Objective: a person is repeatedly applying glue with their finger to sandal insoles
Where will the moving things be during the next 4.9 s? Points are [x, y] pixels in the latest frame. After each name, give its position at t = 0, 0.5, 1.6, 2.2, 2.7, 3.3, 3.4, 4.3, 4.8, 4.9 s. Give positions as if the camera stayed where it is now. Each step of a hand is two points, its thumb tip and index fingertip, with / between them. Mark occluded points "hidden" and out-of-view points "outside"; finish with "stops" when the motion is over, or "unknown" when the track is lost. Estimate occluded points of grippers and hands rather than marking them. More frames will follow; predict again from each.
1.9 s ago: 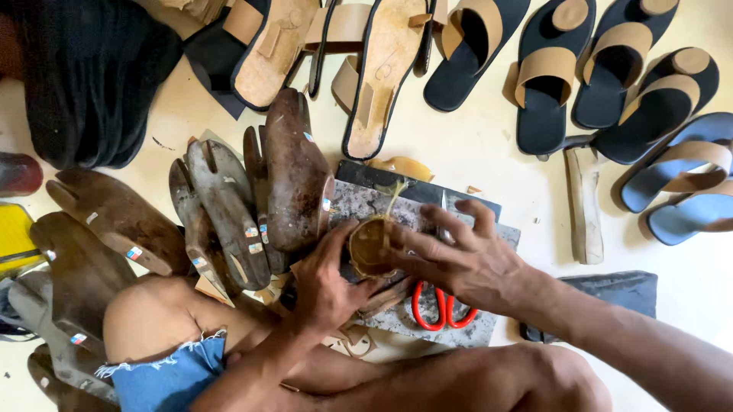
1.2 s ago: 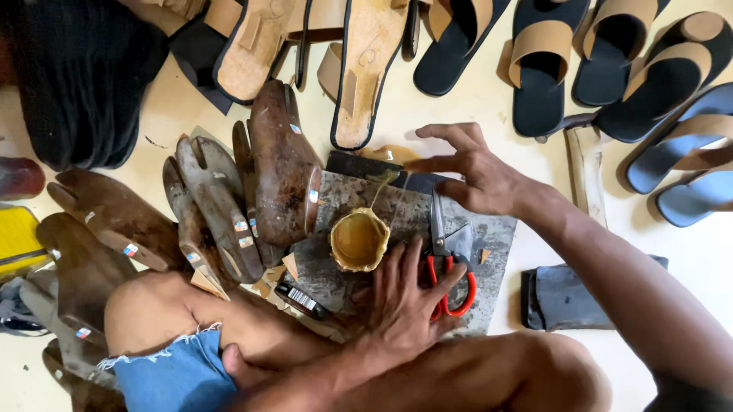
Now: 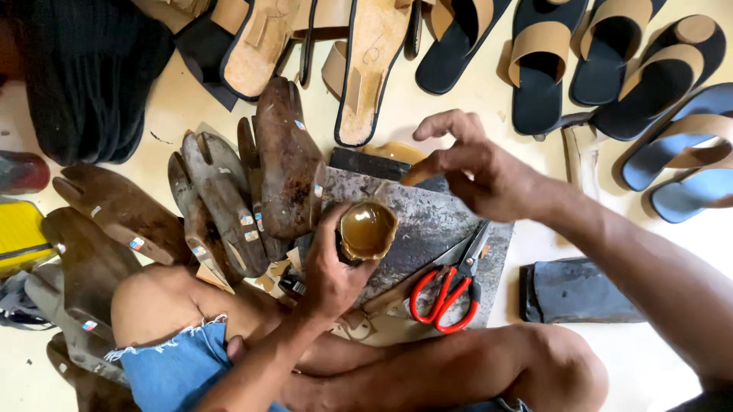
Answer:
unfinished sandal with tan insole: [370, 62] [370, 62] [370, 62] [370, 62] [370, 62] [370, 62] [370, 62] [369, 53] [363, 35] [363, 35]
left hand: [382, 249]/[345, 204] [376, 251]/[343, 212] [373, 253]/[342, 209] [370, 253]/[338, 210] [377, 251]/[344, 209] [380, 253]/[342, 207] [379, 257]/[342, 209] [337, 94]/[336, 29] [309, 120]/[329, 76] [324, 222]/[335, 145]
right hand: [449, 172]/[399, 179] [438, 166]/[400, 166] [417, 214]/[397, 177] [392, 219]/[366, 190] [375, 294]/[357, 247] [406, 202]/[398, 181] [417, 187]/[414, 182] [383, 279]/[367, 258] [401, 289]/[393, 273] [405, 280]/[398, 252]

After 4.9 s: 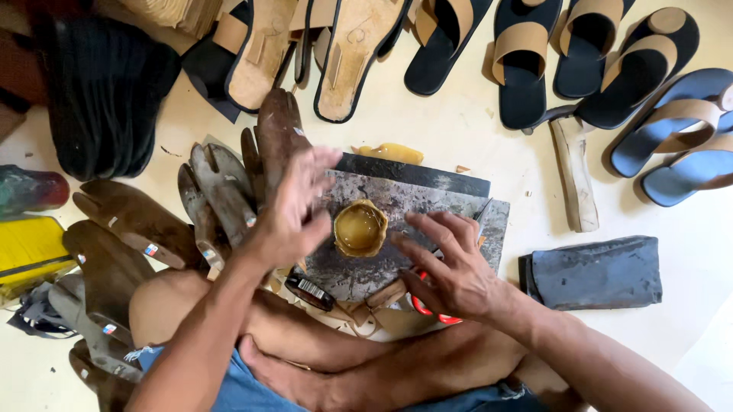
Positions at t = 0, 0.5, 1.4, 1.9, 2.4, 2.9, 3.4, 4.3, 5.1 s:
small cup of glue: [360, 229] [360, 232] [360, 234] [358, 237] [358, 234] [372, 210] [366, 209] stops
left hand: [323, 219]/[330, 147] [372, 254]/[341, 206] [368, 247]/[343, 207] [354, 247]/[339, 211] [358, 251]/[337, 209] [385, 228]/[352, 189] [386, 227]/[347, 191] [378, 231]/[341, 190] [380, 225]/[343, 190]
right hand: [402, 270]/[394, 243] [409, 198]/[404, 172] [441, 150]/[408, 131] [424, 144]/[378, 146] [442, 163]/[405, 165] [429, 186]/[371, 207] [429, 138]/[403, 141] [435, 180]/[363, 187] [412, 142]/[396, 139]

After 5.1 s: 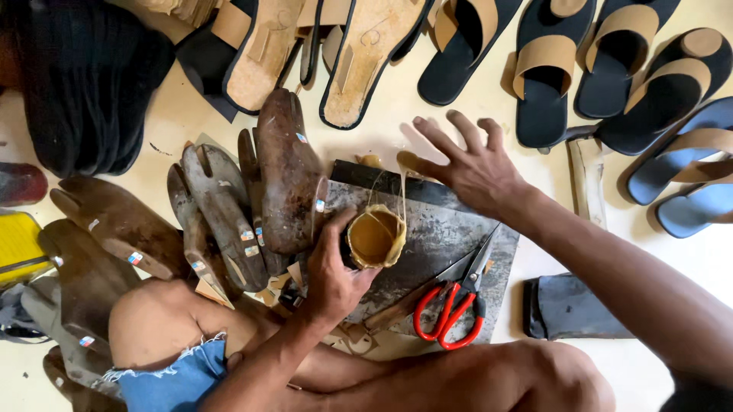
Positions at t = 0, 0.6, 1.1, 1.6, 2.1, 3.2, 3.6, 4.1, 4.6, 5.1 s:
small cup of glue: [374, 238] [376, 236] [377, 235] [375, 233] [376, 236] [379, 236] [378, 235] [378, 234] [382, 235] [388, 226]
left hand: [391, 250]/[354, 212] [385, 256]/[352, 216] [390, 253]/[357, 216] [392, 251]/[355, 211] [392, 247]/[357, 212] [377, 246]/[354, 213] [398, 252]/[357, 209] [397, 250]/[356, 210] [396, 252]/[359, 214] [398, 246]/[367, 220]
right hand: [431, 162]/[414, 157] [406, 169]/[400, 163] [431, 244]/[405, 256] [438, 236]/[413, 237] [456, 166]/[420, 156] [440, 256]/[389, 256] [470, 186]/[439, 179] [429, 177]/[410, 171] [456, 173]/[404, 184] [446, 255]/[410, 251]

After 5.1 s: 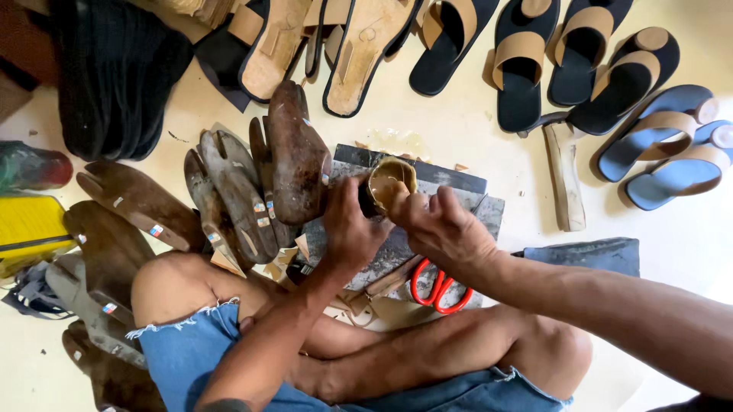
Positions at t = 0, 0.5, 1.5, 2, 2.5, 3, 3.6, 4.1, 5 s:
small cup of glue: [388, 187] [388, 184] [365, 200] stops
left hand: [398, 206]/[370, 181] [400, 206]/[367, 173] [387, 210]/[348, 182] [384, 213]/[349, 182] [383, 217]/[348, 187] [386, 218]/[349, 184] [386, 214]/[347, 185] [388, 218]/[349, 186] [372, 220]/[342, 185]
right hand: [440, 206]/[409, 203] [415, 272]/[388, 204] [431, 152]/[401, 147] [396, 128]/[367, 138] [406, 140]/[372, 164] [437, 138]/[394, 158] [443, 186]/[414, 183] [462, 161]/[418, 163] [402, 108]/[360, 123]

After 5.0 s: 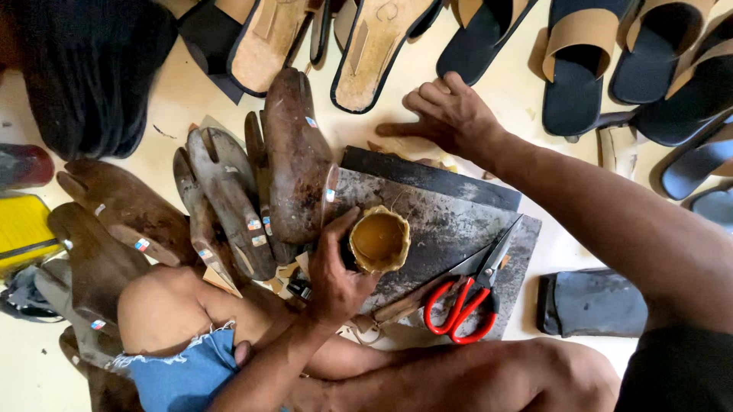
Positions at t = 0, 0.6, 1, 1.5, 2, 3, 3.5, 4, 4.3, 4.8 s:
left hand: [384, 256]/[351, 215] [385, 261]/[350, 217] [394, 257]/[354, 215] [393, 252]/[355, 216] [401, 255]/[358, 216] stops
right hand: [426, 110]/[375, 128] [416, 132]/[377, 152] [436, 129]/[403, 139] [486, 156]/[450, 154] [488, 170]/[442, 171] [452, 199]/[389, 189] [455, 242]/[444, 241] [459, 154]/[422, 162] [422, 227]/[397, 234] [474, 155]/[414, 154]

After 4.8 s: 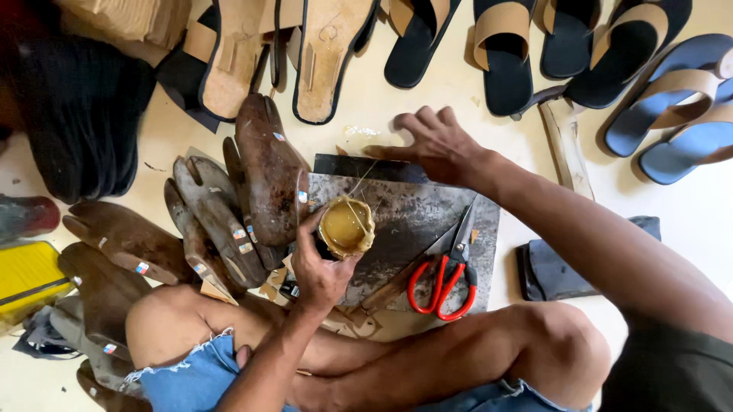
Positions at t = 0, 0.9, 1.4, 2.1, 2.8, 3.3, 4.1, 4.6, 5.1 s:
small cup of glue: [345, 228] [342, 224] [347, 226] [344, 226] [329, 245] [318, 252] [299, 263] [260, 300] [241, 331]
left hand: [372, 240]/[324, 212] [372, 240]/[325, 212] [375, 242]/[325, 211] [369, 241]/[326, 214] [358, 263]/[308, 232] [347, 272]/[296, 247] [328, 285]/[271, 262] [294, 322]/[234, 305] [283, 353]/[216, 340]
right hand: [426, 145]/[373, 152] [398, 233]/[367, 244] [428, 178]/[419, 172] [396, 247]/[373, 248] [370, 234]/[347, 173] [385, 257]/[368, 222] [379, 256]/[391, 195] [336, 270]/[333, 217] [361, 262]/[364, 215]

